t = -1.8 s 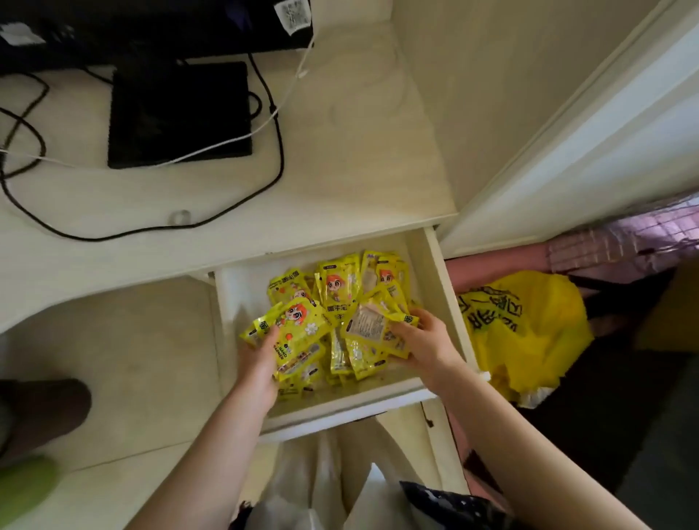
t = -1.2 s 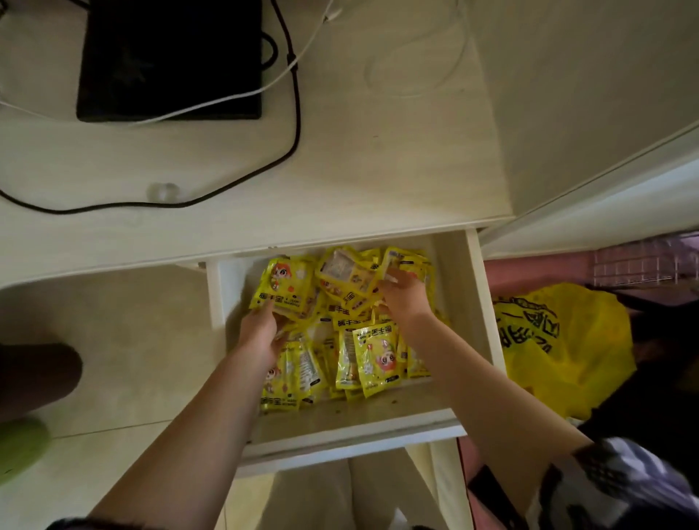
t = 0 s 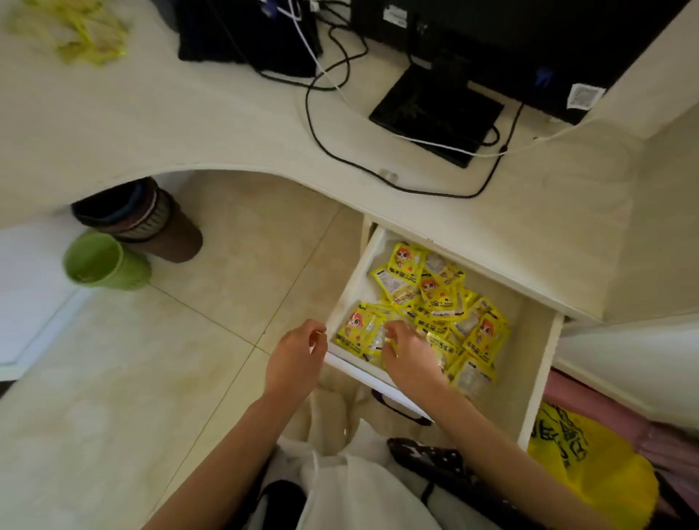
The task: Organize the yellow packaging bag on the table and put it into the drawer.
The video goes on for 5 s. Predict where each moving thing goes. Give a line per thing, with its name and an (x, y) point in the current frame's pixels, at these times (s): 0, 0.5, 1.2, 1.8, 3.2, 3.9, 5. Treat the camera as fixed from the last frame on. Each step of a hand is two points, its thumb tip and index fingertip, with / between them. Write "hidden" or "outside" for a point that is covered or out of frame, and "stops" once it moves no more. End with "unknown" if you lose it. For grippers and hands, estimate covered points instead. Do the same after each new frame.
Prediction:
bunch of yellow packets: hidden (54, 40) (54, 40) (54, 40) (56, 37) (38, 51) (42, 54)
bunch of yellow packets: hidden (102, 29) (102, 29) (102, 29) (109, 26) (116, 36) (112, 43)
left hand: (321, 333)/(327, 330) (166, 319)/(175, 319) (26, 240)/(33, 239) (5, 135)/(13, 137) (48, 23)/(26, 34) (31, 47)/(33, 46) (29, 51)/(24, 51)
right hand: (387, 341)/(384, 324) (228, 317)/(228, 302) (105, 210)/(113, 201) (72, 96)/(78, 92) (94, 6)/(128, 10) (112, 29)/(127, 23) (105, 37)/(116, 34)

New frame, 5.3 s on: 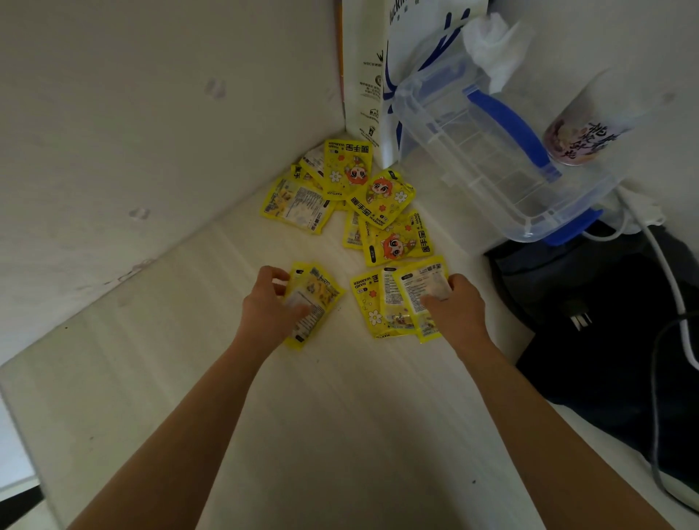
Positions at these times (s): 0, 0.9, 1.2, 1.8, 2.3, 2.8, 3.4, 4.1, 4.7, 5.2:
bunch of yellow packets: (310, 302) (300, 287) (299, 281) (275, 209) (279, 199) (279, 210) (282, 227) (300, 206) (293, 234) (270, 332)
bunch of yellow packets: (417, 295) (389, 295) (385, 295) (385, 229) (391, 208) (382, 204) (380, 206) (396, 234) (419, 271) (438, 337)
left hand: (310, 304)/(291, 277) (304, 291)/(290, 285) (306, 287)/(291, 283) (285, 222)/(282, 214) (288, 203)/(281, 199) (284, 217)/(279, 212) (284, 234)/(279, 229) (297, 212)/(288, 206) (293, 241)/(279, 238) (266, 324)/(260, 318)
right hand: (421, 296)/(435, 291) (410, 288)/(419, 278) (393, 295)/(408, 287) (388, 235)/(390, 226) (383, 210)/(396, 213) (371, 200)/(388, 205) (365, 200)/(380, 209) (380, 227)/(394, 234) (408, 261)/(420, 268) (421, 318)/(433, 311)

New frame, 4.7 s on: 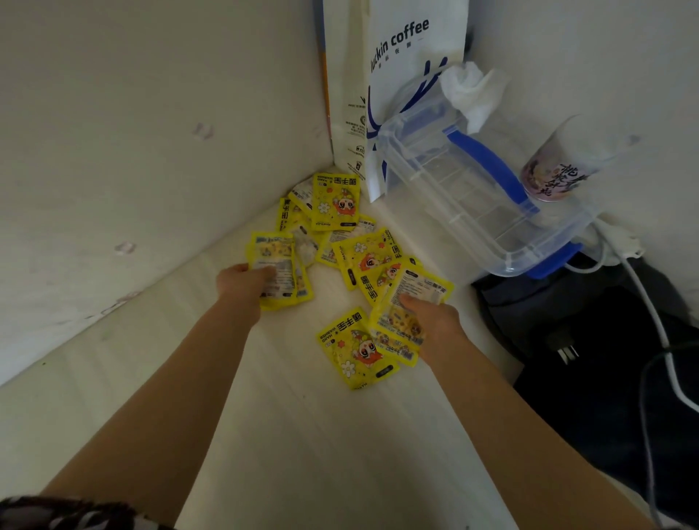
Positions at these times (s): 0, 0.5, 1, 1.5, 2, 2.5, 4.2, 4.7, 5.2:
bunch of yellow packets: (277, 269) (257, 351) (252, 461) outside outside outside outside outside outside
bunch of yellow packets: (404, 306) (420, 358) (408, 510) outside outside hidden hidden outside outside
left hand: (280, 274)/(266, 269) (250, 360)/(244, 354) (238, 480)/(235, 468) outside outside outside outside outside outside
right hand: (395, 293)/(408, 299) (408, 352)/(421, 344) (397, 521)/(411, 499) outside outside unknown

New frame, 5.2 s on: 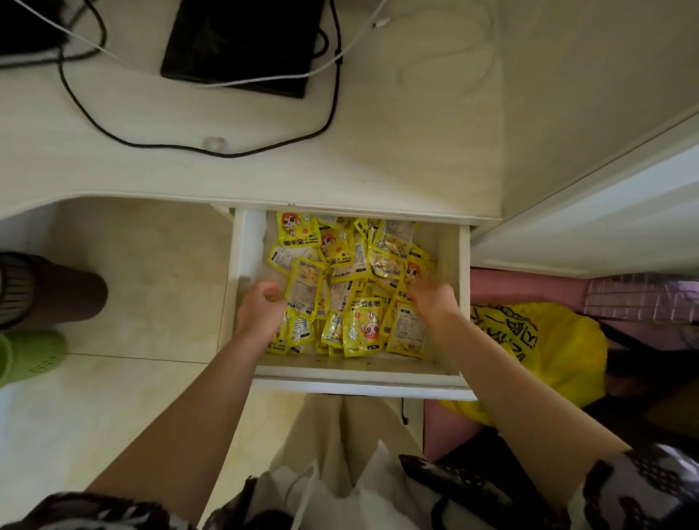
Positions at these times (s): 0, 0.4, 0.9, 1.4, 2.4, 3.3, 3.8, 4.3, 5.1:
left hand: (283, 300)/(281, 286) (270, 348)/(269, 335) (162, 428)/(161, 406) outside outside outside outside outside outside
right hand: (415, 290)/(413, 292) (367, 326)/(363, 310) (247, 380)/(244, 356) (76, 419)/(84, 398) outside outside outside outside outside

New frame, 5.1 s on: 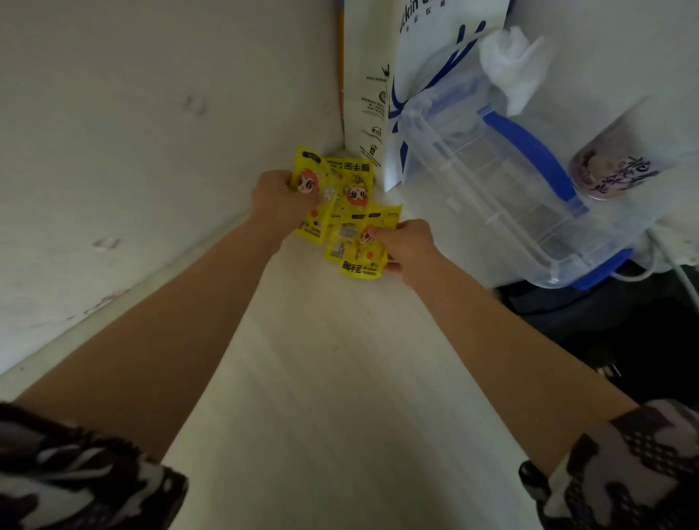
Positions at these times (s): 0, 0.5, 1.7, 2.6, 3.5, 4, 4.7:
bunch of yellow packets: (312, 193) (329, 178) (301, 241) (289, 264) (275, 327) (282, 485) outside
bunch of yellow packets: (366, 240) (353, 243) (336, 206) (357, 230) (376, 283) (430, 454) outside
left hand: (325, 197)/(311, 200) (349, 186)/(342, 184) (303, 240)/(289, 219) (285, 264)/(280, 235) (283, 330)/(266, 313) (286, 499)/(280, 475) outside
right hand: (361, 234)/(373, 237) (359, 234)/(388, 218) (329, 203)/(346, 176) (361, 219)/(357, 202) (377, 270)/(391, 253) (443, 455)/(462, 433) outside

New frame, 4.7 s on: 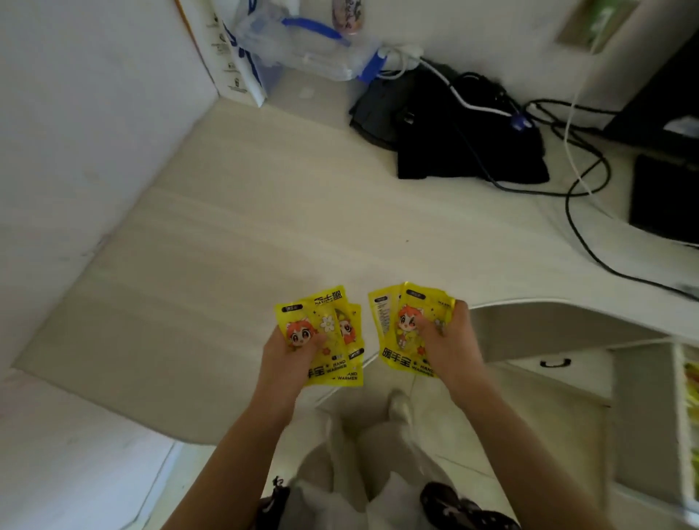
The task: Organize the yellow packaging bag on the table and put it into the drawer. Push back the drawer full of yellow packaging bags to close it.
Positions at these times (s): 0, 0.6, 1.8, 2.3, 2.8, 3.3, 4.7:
bunch of yellow packets: (320, 338) (508, 495) outside outside outside outside outside
bunch of yellow packets: (413, 328) outside outside outside outside outside outside
white wooden drawer: (664, 426) (664, 426) (664, 426) (664, 426) (664, 426) (664, 426) outside
left hand: (322, 334)/(320, 322) (511, 492)/(501, 467) outside outside outside (689, 439)/outside outside
right hand: (419, 310)/(434, 305) outside outside outside outside outside outside

